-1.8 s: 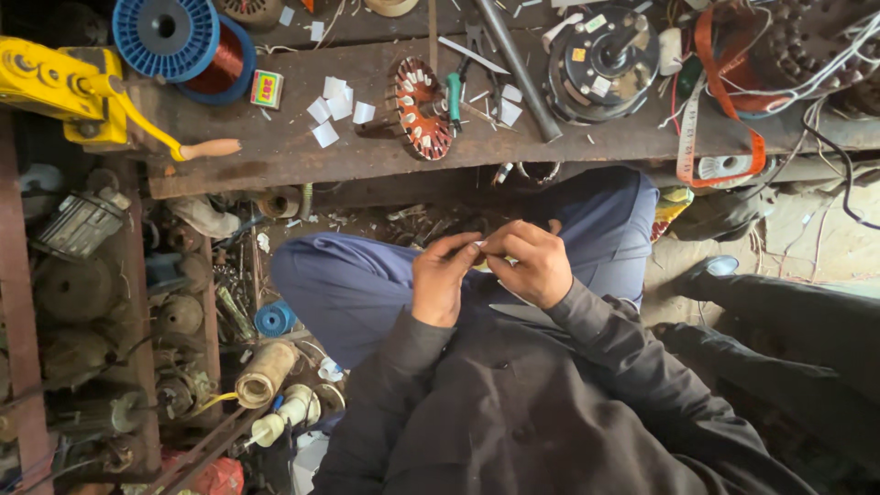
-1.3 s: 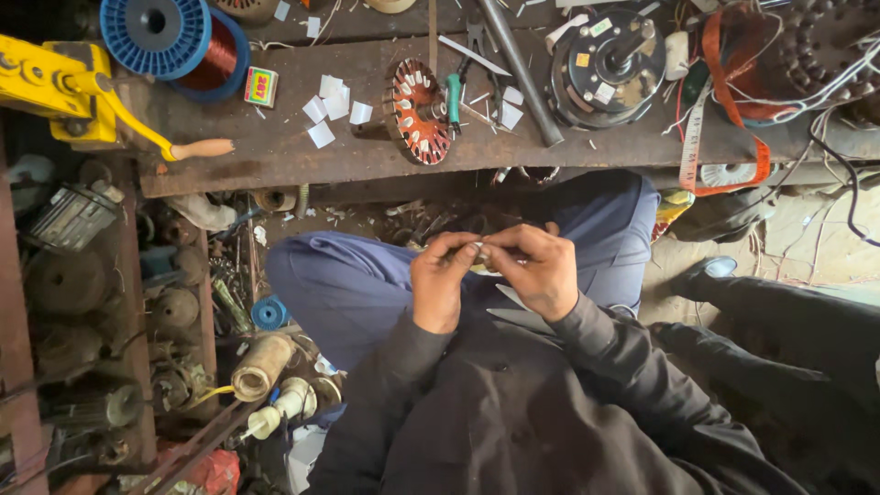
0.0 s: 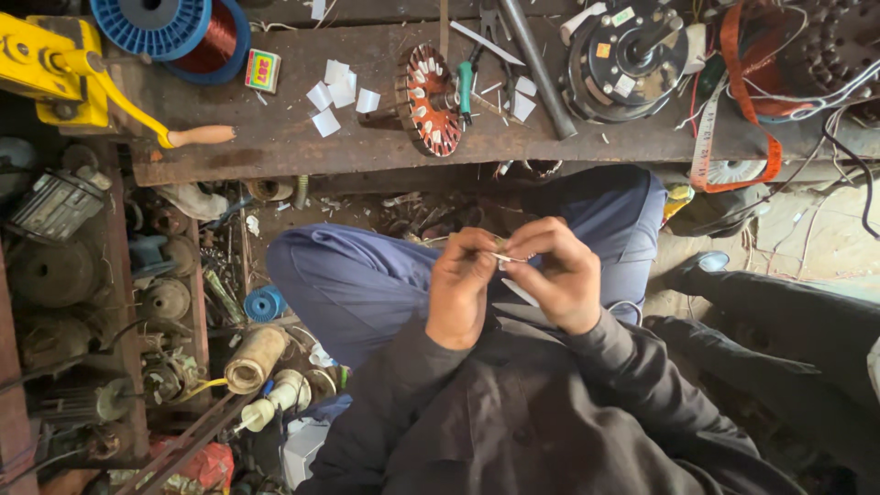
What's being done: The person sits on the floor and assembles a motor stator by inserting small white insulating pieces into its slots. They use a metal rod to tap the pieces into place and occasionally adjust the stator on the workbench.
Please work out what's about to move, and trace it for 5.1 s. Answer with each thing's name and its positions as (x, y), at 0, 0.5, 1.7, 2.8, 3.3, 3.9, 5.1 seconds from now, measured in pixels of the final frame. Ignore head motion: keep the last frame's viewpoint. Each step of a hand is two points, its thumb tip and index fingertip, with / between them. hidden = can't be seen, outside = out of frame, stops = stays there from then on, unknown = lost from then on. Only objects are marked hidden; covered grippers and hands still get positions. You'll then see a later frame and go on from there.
small white insulating paper piece: (502, 258) (499, 263) (484, 253) (507, 132) (506, 142) (513, 142) (513, 144)
large metal scissors: (542, 315) (542, 315) (542, 315) (552, 321) (597, 331) (609, 223) (603, 173)
left hand: (496, 261)/(496, 253) (497, 266)/(497, 255) (482, 255)/(481, 247) (520, 161)/(519, 138) (498, 185)/(509, 151) stops
right hand: (509, 271)/(517, 255) (517, 268)/(515, 262) (493, 260)/(498, 255) (534, 331)/(538, 300) (548, 333)/(543, 306) (584, 235)/(599, 214) (545, 165)/(548, 150)

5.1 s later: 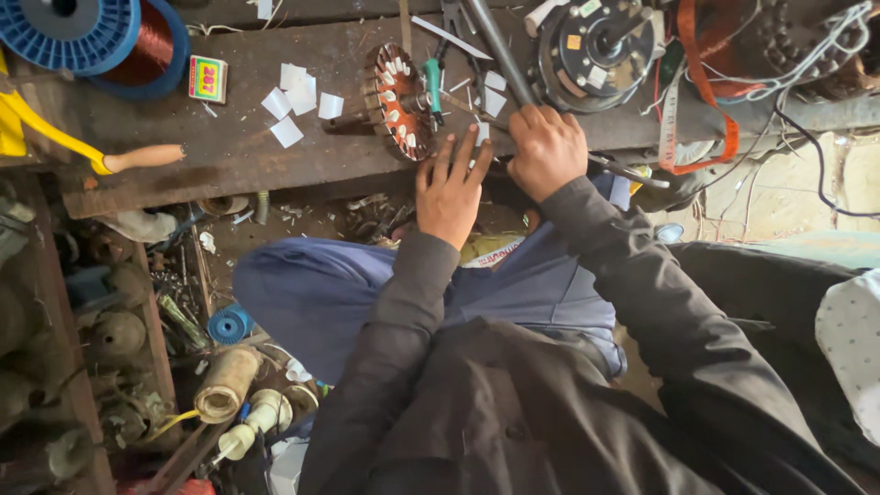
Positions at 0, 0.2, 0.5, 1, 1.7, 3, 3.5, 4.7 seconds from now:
small white insulating paper piece: (481, 132) (478, 132) (485, 133) (489, 146) (485, 134) (480, 138) (482, 146) (503, 230)
large metal scissors: (577, 157) (584, 164) (586, 163) (582, 201) (586, 215) (575, 161) (576, 170) (554, 318)
left hand: (474, 178)/(485, 141) (476, 168)/(480, 138) (477, 151)/(481, 118) (485, 156)/(486, 124) (494, 167)/(476, 141) (478, 188)/(487, 149) (480, 163)/(480, 128) (490, 233)/(492, 226)
right hand: (517, 152)/(519, 137) (519, 155)/(519, 142) (522, 170)/(520, 154) (535, 190)/(538, 182) (539, 195)/(550, 187) (512, 163)/(515, 145) (517, 166)/(517, 154) (531, 307)/(531, 272)

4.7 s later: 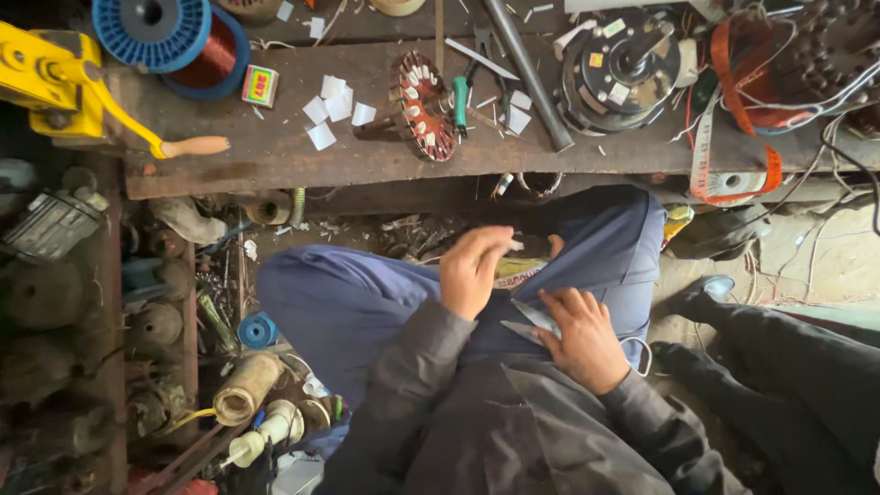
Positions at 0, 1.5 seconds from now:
small white insulating paper piece: (516, 245) (498, 214)
large metal scissors: (561, 341) (589, 366)
left hand: (503, 247)/(505, 240) (460, 206)/(446, 193)
right hand: (539, 327)/(542, 293) (506, 222)/(508, 201)

